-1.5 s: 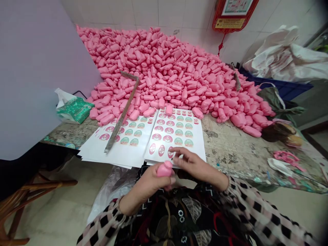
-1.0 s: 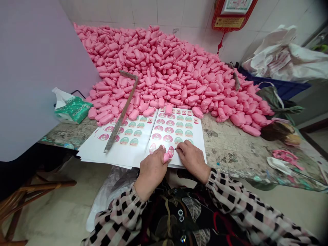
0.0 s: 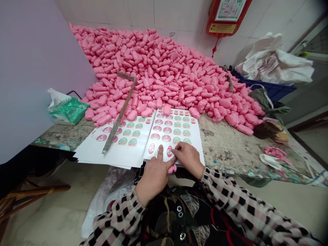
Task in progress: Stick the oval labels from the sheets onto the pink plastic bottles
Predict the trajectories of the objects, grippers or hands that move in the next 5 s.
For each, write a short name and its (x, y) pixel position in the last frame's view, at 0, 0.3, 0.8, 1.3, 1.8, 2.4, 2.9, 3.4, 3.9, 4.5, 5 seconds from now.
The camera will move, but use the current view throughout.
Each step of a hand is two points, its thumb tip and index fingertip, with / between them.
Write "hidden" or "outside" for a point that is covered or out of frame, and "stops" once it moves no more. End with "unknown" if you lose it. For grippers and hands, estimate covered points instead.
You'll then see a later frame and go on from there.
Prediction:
pink plastic bottle: (172, 169) (172, 169) (163, 160) (176, 155) (176, 155) (173, 161) hidden hidden hidden hidden hidden
pink plastic bottle: (195, 113) (195, 113) (195, 113) (195, 113) (195, 113) (195, 113) (195, 113) (186, 126) (155, 160) (162, 168) (162, 169)
pink oval label: (170, 151) (169, 149) (178, 147) (177, 156) (177, 156) (173, 160) hidden hidden hidden hidden hidden
left hand: (170, 169)/(176, 154) (169, 169)/(176, 154) (160, 147)/(172, 151) (169, 141)/(184, 148) (174, 143)/(184, 150) (171, 149)/(180, 158) unknown
right hand: (174, 149)/(177, 153) (173, 144)/(177, 149) (183, 146)/(187, 149) (183, 154)/(187, 158) (182, 155)/(185, 158) (179, 153)/(180, 151) (199, 118)/(200, 116) (191, 127)/(190, 125) (170, 148)/(167, 148) (168, 147)/(169, 148) (166, 149)/(167, 151)

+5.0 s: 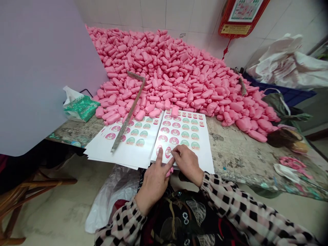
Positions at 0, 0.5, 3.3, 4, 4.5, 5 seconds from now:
pink plastic bottle: (175, 111) (175, 111) (174, 121) (161, 167) (163, 170) (163, 170)
pink oval label: (168, 152) (173, 144) hidden hidden hidden hidden
right hand: (174, 151)/(174, 154) (175, 144)/(178, 148) (176, 126)/(177, 126) (167, 148)/(166, 148) stops

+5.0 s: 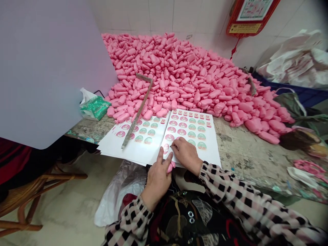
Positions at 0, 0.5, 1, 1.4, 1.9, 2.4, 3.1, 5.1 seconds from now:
pink plastic bottle: (171, 167) (171, 167) (172, 166) (169, 173) (198, 156) (202, 157) (200, 161) hidden
pink oval label: (166, 148) (166, 148) (165, 148) (184, 146) (201, 156) (203, 157) (200, 161) hidden
left hand: (169, 168)/(172, 153) (168, 169)/(172, 152) (168, 168)/(172, 152) (171, 171)/(169, 154) (196, 140)/(206, 148) (201, 141)/(209, 149) (193, 142)/(212, 154) (153, 193)/(147, 204)
right hand: (173, 145)/(174, 147) (173, 148)/(172, 150) (167, 144)/(171, 146) (186, 144)/(191, 147) (209, 156)/(212, 158) (210, 157)/(212, 161) (211, 160)/(216, 162) (222, 125)/(226, 118)

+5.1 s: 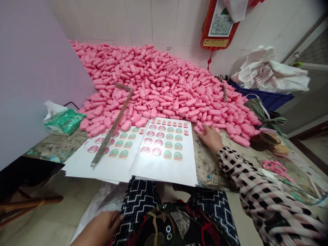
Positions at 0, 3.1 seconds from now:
left hand: (126, 216)/(119, 230) (115, 186)/(117, 198)

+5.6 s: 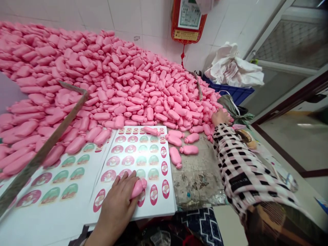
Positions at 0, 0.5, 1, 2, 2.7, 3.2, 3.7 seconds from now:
pink plastic bottle: (138, 188) (138, 187) (138, 184) (133, 184) (131, 181) stops
handful of pink bottles: (220, 118) (208, 130) (193, 143) (195, 149) stops
left hand: (136, 192)/(139, 179) (138, 192)/(138, 179) (140, 189)/(138, 176) (137, 187)/(136, 175) (134, 186)/(124, 167) stops

